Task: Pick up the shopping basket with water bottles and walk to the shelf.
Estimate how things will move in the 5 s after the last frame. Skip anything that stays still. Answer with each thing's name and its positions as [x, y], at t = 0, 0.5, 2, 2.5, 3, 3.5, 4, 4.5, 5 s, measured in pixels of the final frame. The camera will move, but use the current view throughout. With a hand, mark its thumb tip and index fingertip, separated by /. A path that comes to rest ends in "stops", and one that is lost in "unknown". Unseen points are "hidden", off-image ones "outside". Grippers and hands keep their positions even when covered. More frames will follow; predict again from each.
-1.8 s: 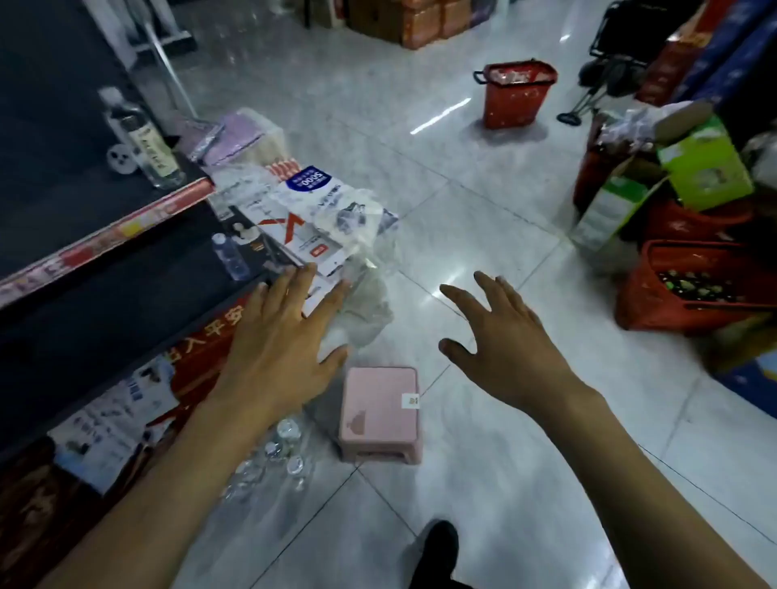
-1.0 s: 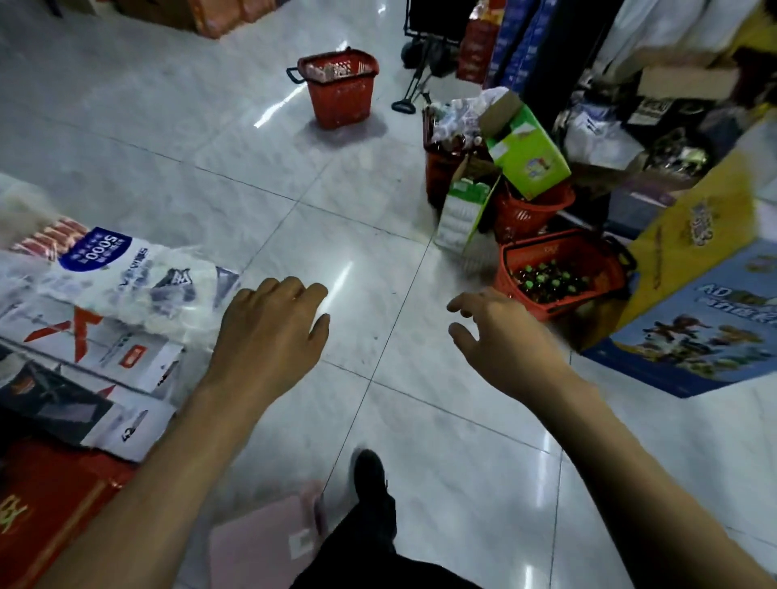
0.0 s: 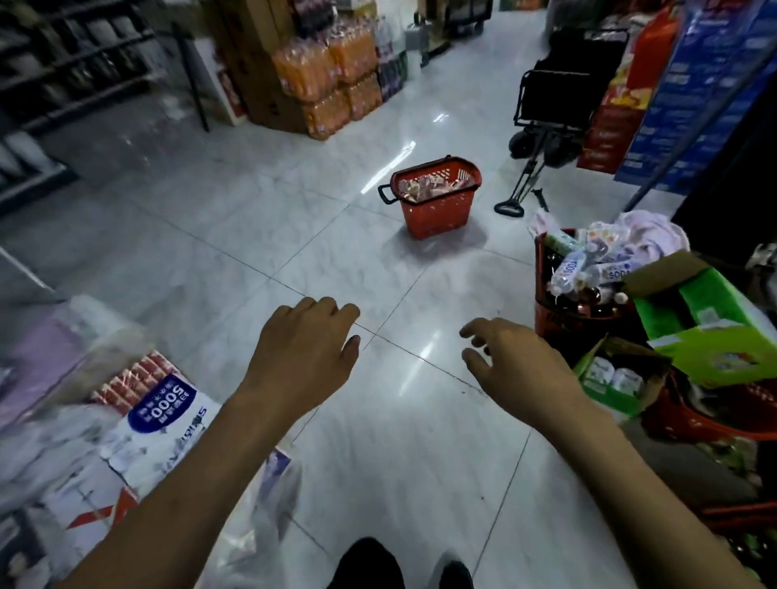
red shopping basket: [435, 197] [435, 197] [435, 197] [435, 197] [432, 199] [428, 151] [383, 155] [360, 201] [325, 229]
left hand: [349, 342]/[346, 322] [339, 205]/[335, 197] [408, 121]/[405, 125] [400, 184]/[389, 190] [394, 183]/[384, 186] [392, 128]/[388, 133] [406, 137]/[404, 147] [403, 182]/[411, 189] [380, 177]/[394, 183]
right hand: [463, 349]/[459, 330] [410, 187]/[408, 182] [458, 110]/[457, 113] [465, 161]/[477, 159] [465, 160]/[469, 164] [435, 99]/[440, 97] [363, 101]/[360, 102] [301, 143]/[293, 146] [237, 191]/[226, 197]

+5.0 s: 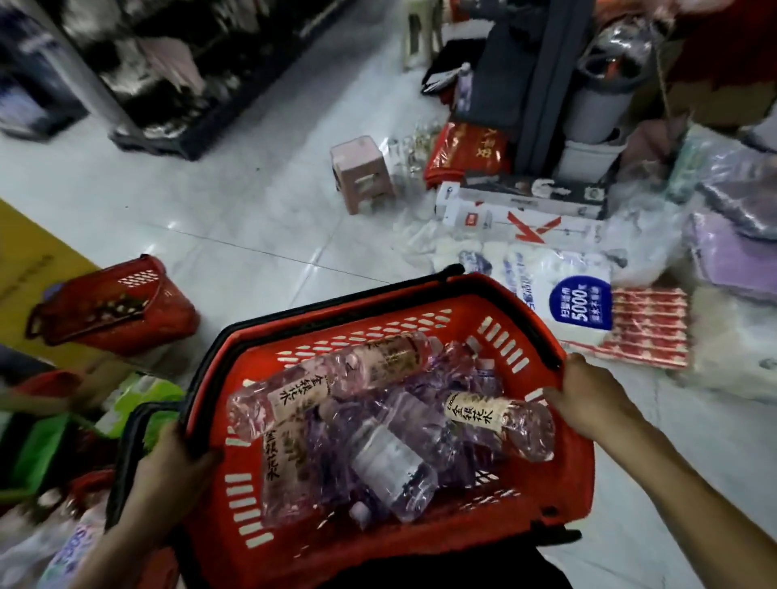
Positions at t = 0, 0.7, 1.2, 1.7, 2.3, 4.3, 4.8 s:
red shopping basket: [388, 435] [334, 210] [274, 135] [241, 78] [300, 34] [336, 103] [340, 104]
left hand: [223, 450]/[197, 431] [239, 217]/[227, 209] [201, 141]/[190, 138] [198, 75]/[193, 72] [274, 30]/[275, 28] unknown
right hand: [542, 386]/[562, 375] [440, 200]/[455, 199] [353, 130]/[365, 131] [302, 83]/[300, 79] [330, 33]/[337, 40] [372, 94]/[377, 97] [372, 96]/[376, 99]

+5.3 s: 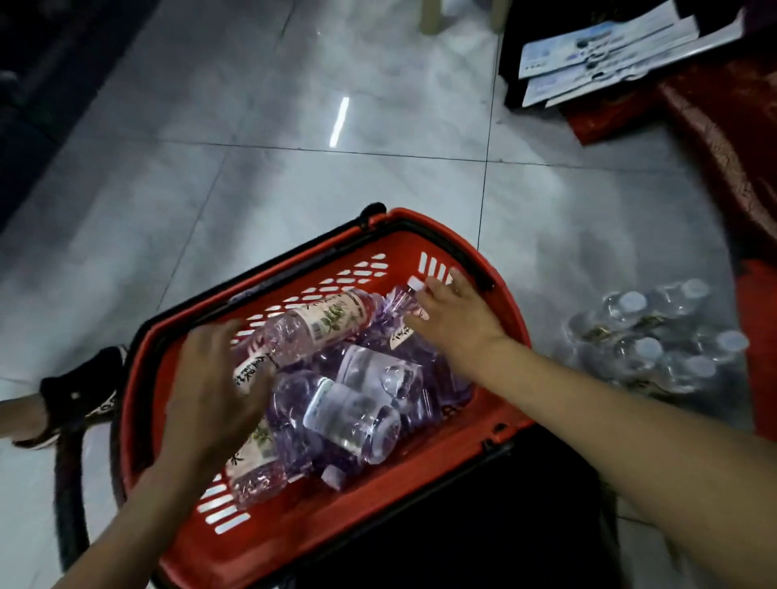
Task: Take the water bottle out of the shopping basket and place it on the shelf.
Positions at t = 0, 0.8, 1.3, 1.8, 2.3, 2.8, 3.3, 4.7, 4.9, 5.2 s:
clear bottle with cream floral label: [249, 370] [407, 349] hidden hidden hidden hidden hidden hidden hidden hidden
clear bottle with cream floral label: [410, 322] [526, 320] hidden hidden hidden hidden hidden hidden hidden hidden
left hand: [274, 363]/[247, 317] [423, 327]/[413, 301] unknown
right hand: [444, 343]/[406, 305] [503, 321]/[497, 298] unknown

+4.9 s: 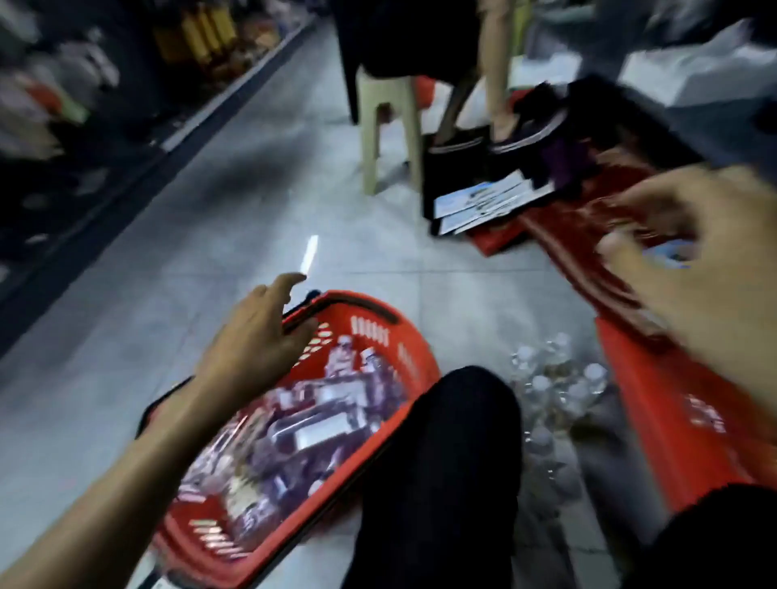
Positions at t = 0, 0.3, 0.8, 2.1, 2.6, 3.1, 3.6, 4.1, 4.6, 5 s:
clear bottle with cream floral label: hidden [218, 434] [251, 424] [339, 223] hidden hidden hidden hidden hidden hidden
clear bottle with cream floral label: [316, 431] [316, 431] [318, 432] [426, 217] hidden hidden hidden hidden hidden hidden
left hand: [318, 324]/[307, 279] [211, 415]/[194, 405] [276, 436]/[250, 457] [355, 283]/[365, 240] unknown
right hand: [572, 254]/[586, 227] [303, 399]/[304, 379] [340, 440]/[333, 402] [408, 266]/[433, 203] unknown

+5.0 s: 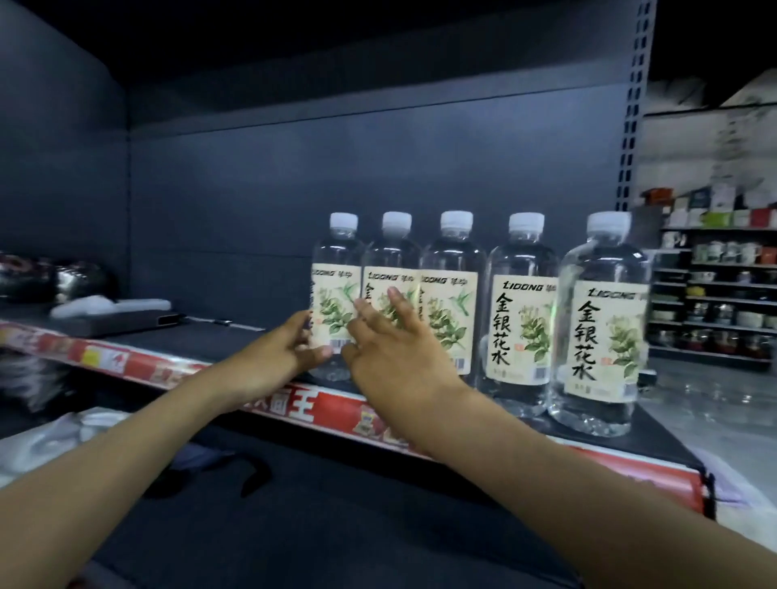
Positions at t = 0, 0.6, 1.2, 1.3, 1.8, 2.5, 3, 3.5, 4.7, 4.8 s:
clear bottle with cream floral label: hidden hidden hidden hidden hidden hidden hidden hidden [173, 290] [187, 283]
right hand: [363, 365]/[337, 327] outside unknown

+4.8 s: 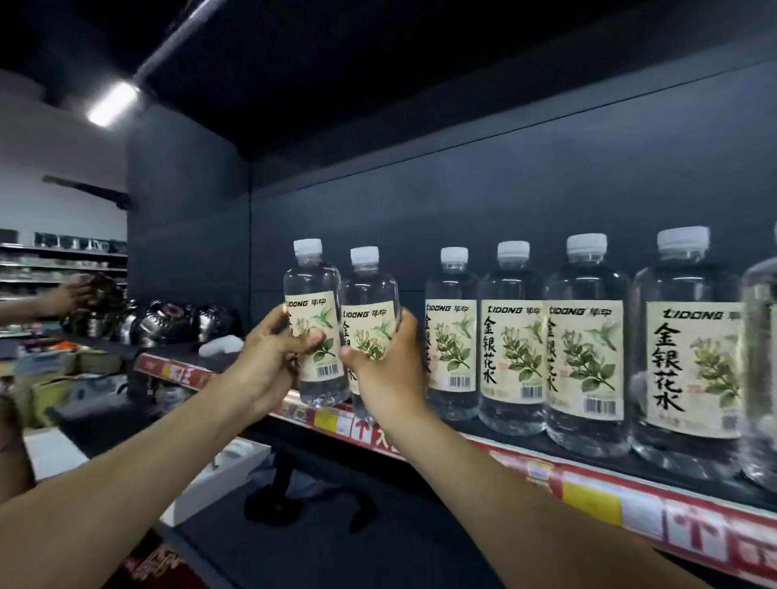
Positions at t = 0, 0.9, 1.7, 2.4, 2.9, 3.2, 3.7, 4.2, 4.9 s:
clear bottle with cream floral label: [316, 324] [357, 324] hidden hidden hidden hidden hidden hidden hidden
clear bottle with cream floral label: [369, 333] [389, 326] hidden hidden hidden hidden hidden hidden hidden
left hand: [321, 347]/[317, 313] [361, 336]/[361, 317] outside unknown
right hand: [336, 349]/[388, 308] [371, 333]/[427, 309] outside unknown

